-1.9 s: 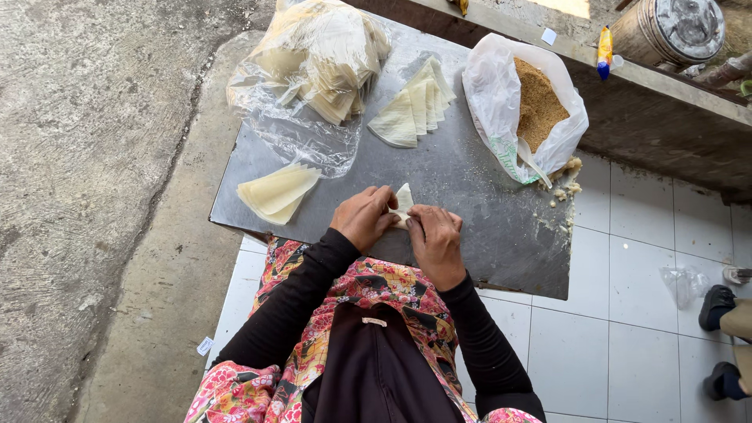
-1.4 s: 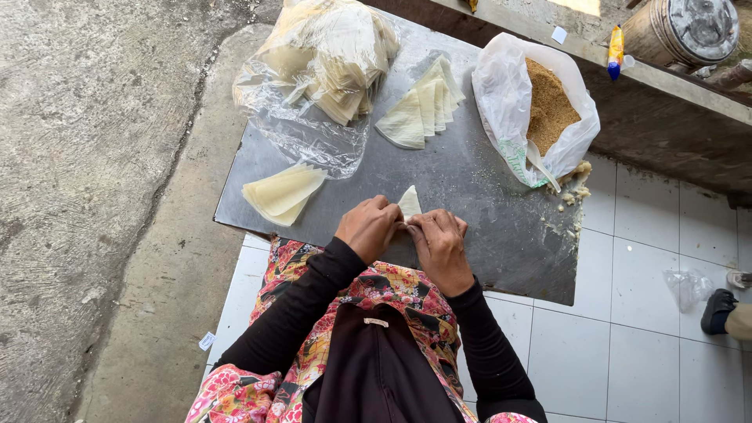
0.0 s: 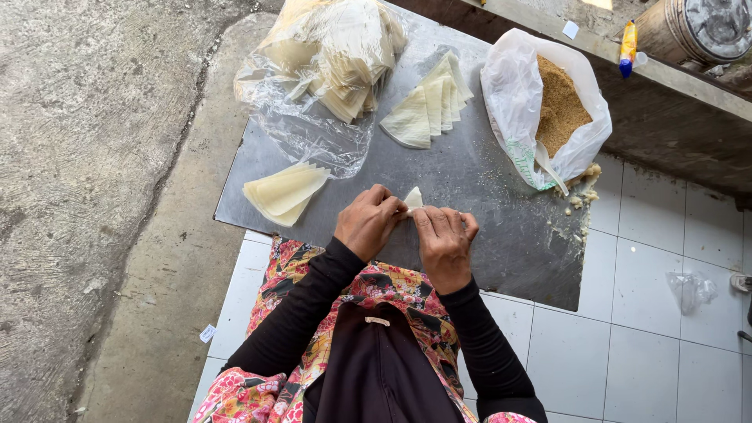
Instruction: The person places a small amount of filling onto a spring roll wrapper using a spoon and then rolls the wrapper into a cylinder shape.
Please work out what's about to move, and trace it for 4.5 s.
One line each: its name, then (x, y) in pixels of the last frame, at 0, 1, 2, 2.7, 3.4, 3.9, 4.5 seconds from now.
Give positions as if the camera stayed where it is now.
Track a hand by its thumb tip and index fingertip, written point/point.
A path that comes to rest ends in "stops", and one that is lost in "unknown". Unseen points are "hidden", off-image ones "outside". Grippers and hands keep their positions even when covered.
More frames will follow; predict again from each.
triangular spring roll wrapper: (412, 202) (415, 185) hidden hidden hidden hidden hidden
triangular spring roll wrapper: hidden hidden (408, 126) (421, 148) (405, 207) stops
white plastic spoon: (546, 163) (546, 163) (546, 163) (546, 163) (538, 168) (549, 143) (560, 154)
left hand: (405, 216)/(400, 208) (396, 201)/(395, 192) (400, 138)/(391, 129) (404, 148)/(396, 144) (385, 204)/(376, 204) stops
right hand: (421, 223)/(416, 209) (442, 183)/(431, 153) (406, 275)/(408, 269) (537, 219)/(541, 209) (544, 185)/(555, 183) (557, 151)/(559, 154) (569, 166)/(570, 167)

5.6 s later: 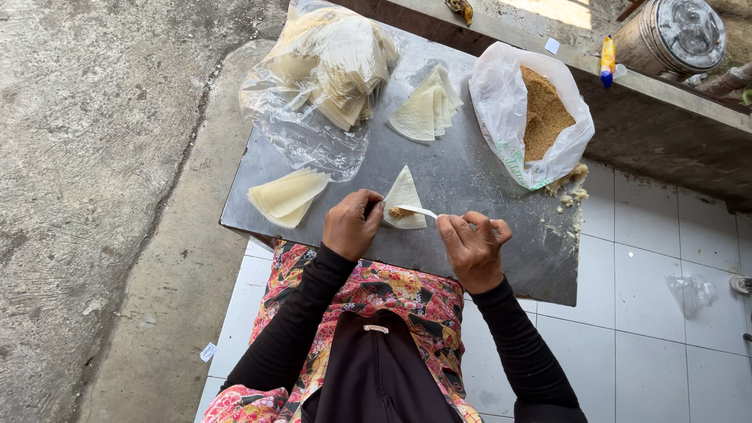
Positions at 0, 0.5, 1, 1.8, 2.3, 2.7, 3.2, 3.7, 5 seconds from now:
white plastic spoon: (416, 210) (454, 198) (536, 152) stops
left hand: (381, 202)/(377, 199) (381, 201)/(377, 198) (380, 202)/(379, 194) (391, 213)/(393, 203) (391, 215)/(392, 204) (397, 219)/(397, 208) (399, 220)/(398, 210) stops
right hand: (446, 226)/(440, 219) (474, 215)/(479, 215) (548, 172)/(560, 158) (421, 230)/(430, 220) (428, 221)/(426, 213) (421, 220)/(424, 210) (424, 220)/(424, 209) (417, 225)/(422, 213) (412, 228)/(412, 217)

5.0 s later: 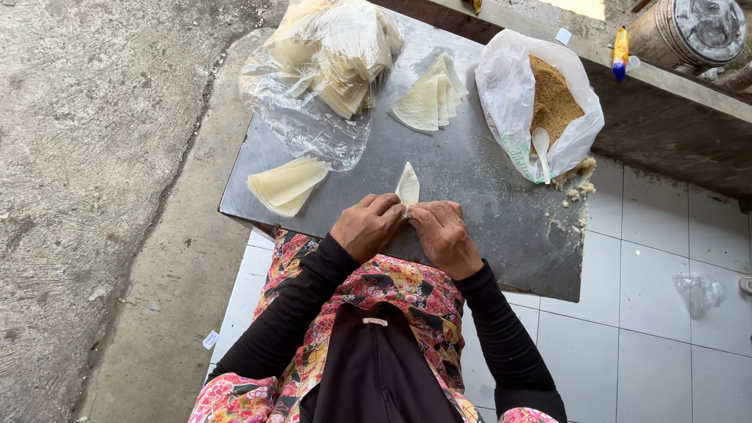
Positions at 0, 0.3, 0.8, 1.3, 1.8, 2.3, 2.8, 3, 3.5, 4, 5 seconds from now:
triangular spring roll wrapper: (408, 192) (406, 190) (408, 196) (410, 195) (408, 195) (409, 192) (408, 188) (408, 191) (409, 187) (403, 175) (407, 229)
left hand: (399, 221)/(401, 207) (401, 226)/(402, 210) (401, 221)/(399, 213) (401, 210)/(396, 201) (400, 214)/(394, 210) (399, 207)/(394, 203) (400, 209)/(396, 202) (400, 204)/(394, 200) (400, 201)/(398, 194) (389, 189)/(391, 178) (387, 189)/(390, 177)
right hand: (412, 223)/(413, 212) (413, 220)/(411, 207) (415, 217)/(415, 209) (414, 221)/(413, 210) (409, 225)/(412, 211) (409, 215)/(409, 206) (409, 209)/(408, 201) (409, 211)/(411, 200) (417, 213)/(413, 198) (422, 183)/(414, 155) (418, 237)/(417, 228)

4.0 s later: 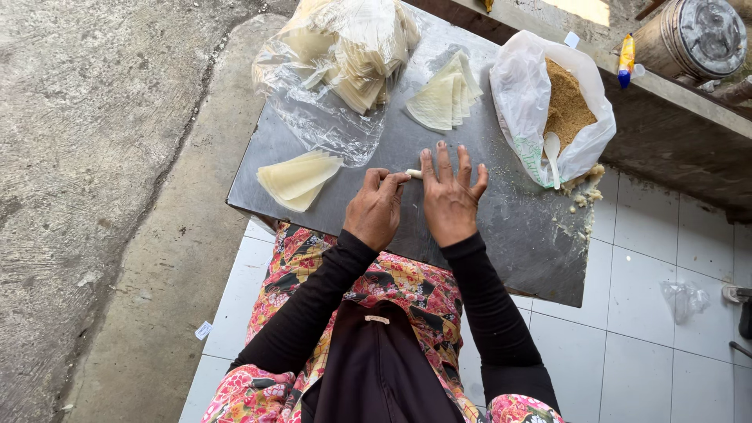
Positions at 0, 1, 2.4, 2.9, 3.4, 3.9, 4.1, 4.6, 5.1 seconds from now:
triangular spring roll wrapper: (415, 174) (419, 228) hidden hidden hidden hidden hidden hidden hidden
white plastic spoon: (552, 153) (552, 153) (546, 151) (565, 142) (548, 147) (536, 155) (464, 181) (422, 198) (506, 169)
left hand: (402, 188)/(404, 176) (399, 187)/(402, 175) (390, 189)/(383, 188) stops
right hand: (433, 182)/(426, 154) (430, 237)/(428, 228) (549, 177)/(559, 175) (580, 166)/(591, 163) (558, 160)/(561, 161) (556, 176)/(552, 173) (491, 198)/(487, 193) (456, 220)/(451, 210) (525, 195)/(531, 193)

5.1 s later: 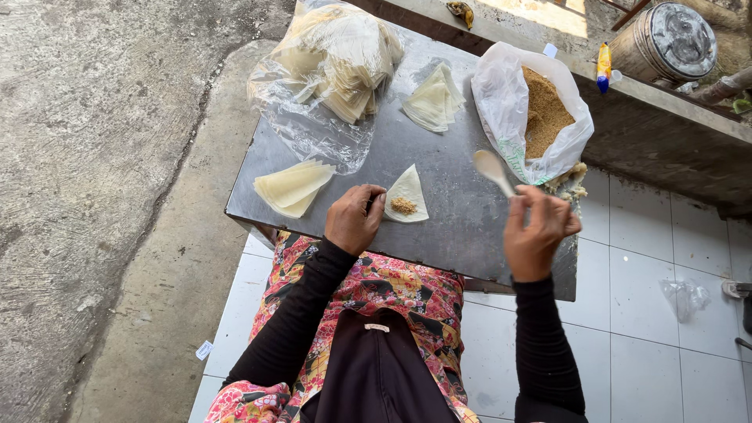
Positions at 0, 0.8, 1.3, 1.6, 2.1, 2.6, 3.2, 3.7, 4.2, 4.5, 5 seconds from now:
white plastic spoon: (495, 172) (540, 164) stops
left hand: (381, 196)/(379, 191) (390, 206)/(391, 197) (393, 209)/(395, 198) (395, 209)/(396, 199) (399, 223)/(398, 203) (400, 223)/(398, 201) (397, 207)/(392, 198) (397, 219)/(394, 212) (400, 210)/(392, 202) (401, 202)/(393, 200) (401, 200)/(399, 194)
right hand: (515, 195)/(520, 193) (438, 227)/(437, 213) (416, 212)/(416, 206) (411, 212)/(411, 205) (412, 220)/(406, 204) (412, 213)/(408, 201) (409, 213)/(411, 203) (407, 219)/(409, 211) (407, 215)/(409, 208) (404, 216)/(410, 201) (411, 208)/(416, 197)

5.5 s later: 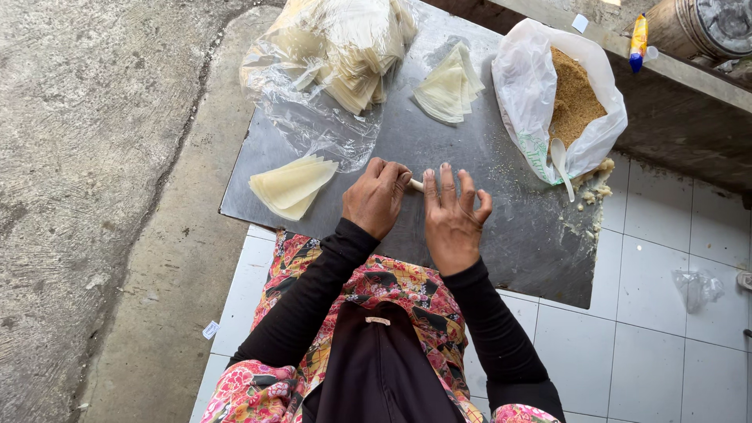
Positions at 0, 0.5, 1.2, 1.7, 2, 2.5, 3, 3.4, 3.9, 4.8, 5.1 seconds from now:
triangular spring roll wrapper: (417, 186) (423, 177) (412, 293) hidden hidden hidden hidden hidden hidden hidden hidden
triangular spring roll wrapper: hidden hidden hidden (439, 101) (443, 113) (410, 182) stops
white plastic spoon: (560, 162) (560, 162) (560, 162) (560, 162) (560, 162) (553, 159) (556, 158) (551, 143) (566, 147) (419, 191) (489, 165)
left hand: (408, 176)/(403, 175) (407, 173)/(400, 175) (403, 172)/(399, 171) (425, 101)/(406, 93) (422, 115)/(412, 114) (389, 187)/(380, 185) (393, 188)/(385, 187) (392, 186)/(383, 180) (388, 187)/(384, 181) stops
right hand: (438, 200)/(431, 173) (461, 178)/(447, 148) (428, 294)/(419, 286) (416, 306)/(414, 281) (495, 291)/(493, 265) (556, 186)/(569, 183) (566, 182)/(577, 178) (562, 165)/(565, 161) (581, 165)/(577, 162) (448, 212)/(441, 201) (511, 189)/(514, 185)

